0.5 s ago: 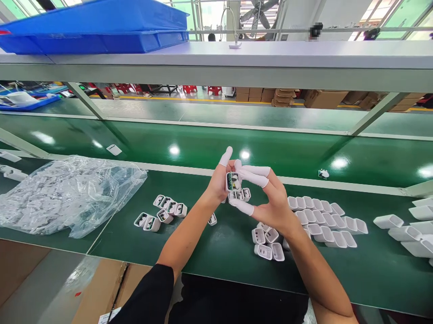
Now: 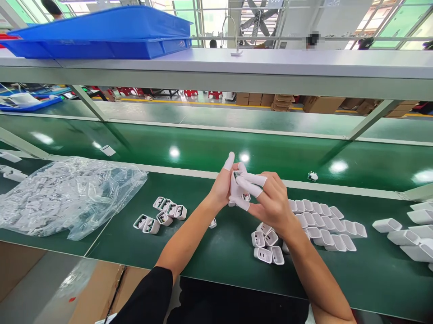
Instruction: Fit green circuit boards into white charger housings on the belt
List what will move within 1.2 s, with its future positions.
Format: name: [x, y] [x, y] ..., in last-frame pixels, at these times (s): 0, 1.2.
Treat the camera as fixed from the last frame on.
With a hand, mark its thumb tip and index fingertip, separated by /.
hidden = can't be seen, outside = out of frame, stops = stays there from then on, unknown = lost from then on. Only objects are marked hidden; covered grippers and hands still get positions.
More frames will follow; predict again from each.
white charger housing with circuit board: [237, 184] [263, 180]
left hand: [233, 148]/[242, 177] [263, 187]/[252, 188]
right hand: [240, 192]/[236, 182] [272, 176]/[265, 177]

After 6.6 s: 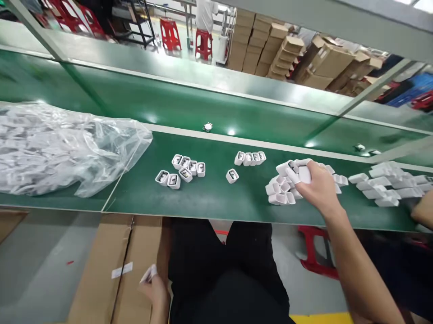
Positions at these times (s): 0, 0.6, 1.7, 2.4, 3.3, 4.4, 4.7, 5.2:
white charger housing with circuit board: [300, 174] [272, 155] stops
white charger housing with circuit board: hidden hidden outside [402, 161] [329, 116] [334, 119] [334, 118] [336, 115]
green circuit board with white top: [208, 126] [208, 126] [188, 112] hidden hidden hidden hidden hidden
right hand: [290, 167]/[295, 166] [273, 153]/[277, 152] outside [377, 168]/[404, 142] [322, 131]/[372, 100] [322, 133]/[380, 97] [321, 133]/[383, 97] unknown

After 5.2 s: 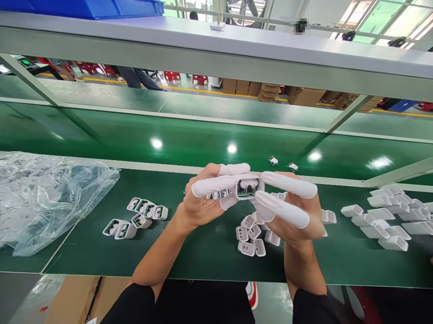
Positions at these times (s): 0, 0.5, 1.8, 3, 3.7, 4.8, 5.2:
white charger housing with circuit board: [248, 187] [250, 186] [244, 178] [242, 181] [198, 247] [146, 236] [146, 236]
green circuit board with white top: [273, 160] [273, 160] [273, 160] [273, 160] [273, 160] [191, 157] [202, 147]
left hand: [248, 205]/[235, 183] [249, 210]/[237, 184] [251, 193]/[234, 174] [260, 200]/[239, 178] [184, 270]/[189, 257] [146, 254]/[132, 253] [141, 257]/[131, 258]

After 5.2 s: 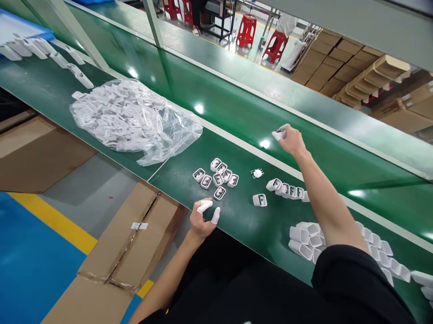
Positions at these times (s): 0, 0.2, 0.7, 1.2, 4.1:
green circuit board with white top: [279, 135] [292, 159] [272, 213] [280, 229] [280, 229]
green circuit board with white top: hidden hidden [278, 213] [330, 286] hidden
white charger housing: hidden hidden hidden [303, 249] [249, 238]
left hand: [217, 208]/[213, 205] [214, 210]/[209, 208] [252, 228]/[252, 224] [278, 255]/[278, 248] [265, 266]/[257, 232]
right hand: [273, 135]/[276, 133] [287, 159]/[291, 155] [271, 213]/[275, 210] [320, 282]/[339, 283] unknown

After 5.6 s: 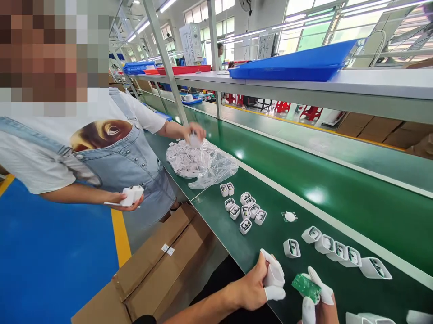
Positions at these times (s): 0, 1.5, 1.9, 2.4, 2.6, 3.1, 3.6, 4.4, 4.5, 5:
green circuit board with white top: [306, 287] [298, 284] [286, 279] [280, 277] [279, 278] [278, 276] [278, 277] [302, 259] [308, 256] hidden
white charger housing: [273, 274] [266, 269] [272, 270] [272, 271] [271, 271] [271, 272] [272, 273] [303, 265] [309, 262] [300, 278]
left hand: [292, 314]/[275, 272] [284, 281]/[262, 264] [287, 291]/[277, 262] [289, 300]/[277, 265] [289, 299]/[277, 265] [286, 295]/[278, 265] [286, 298]/[279, 267] [319, 283]/[308, 262] [333, 283]/[317, 259] [292, 303]/[295, 257]
right hand: [303, 296]/[313, 272] [296, 300]/[307, 279] [278, 294]/[294, 271] [272, 292]/[286, 270] [273, 293]/[285, 270] [273, 289]/[284, 267] [273, 289]/[283, 267] [297, 289]/[314, 252] [302, 282]/[316, 252] [299, 297]/[301, 273]

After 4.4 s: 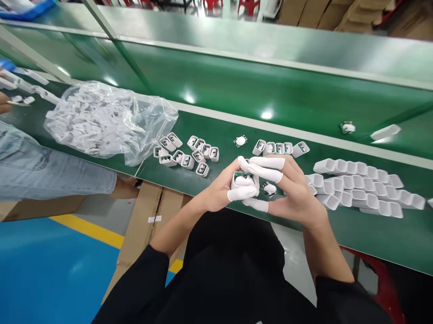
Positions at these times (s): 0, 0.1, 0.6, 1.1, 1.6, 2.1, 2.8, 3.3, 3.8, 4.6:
white charger housing: [245, 184] [247, 180] [244, 195] [240, 197] [240, 193] [238, 194] [240, 196] [240, 197] [238, 195] [235, 188]
left hand: [256, 193]/[250, 178] [264, 190]/[254, 173] [240, 217]/[238, 181] [237, 216]/[230, 186] [238, 202]/[233, 184] [241, 204]/[227, 191] [240, 209]/[232, 198] [239, 193]/[237, 183] [238, 189]/[235, 182] [234, 183]/[233, 177]
right hand: [246, 201]/[249, 171] [247, 196]/[248, 172] [244, 210]/[245, 191] [247, 202]/[247, 197] [245, 198]/[246, 194] [242, 197]/[243, 199] [244, 193]/[246, 194] [237, 207]/[240, 204] [232, 205]/[233, 200] [229, 197]/[233, 193]

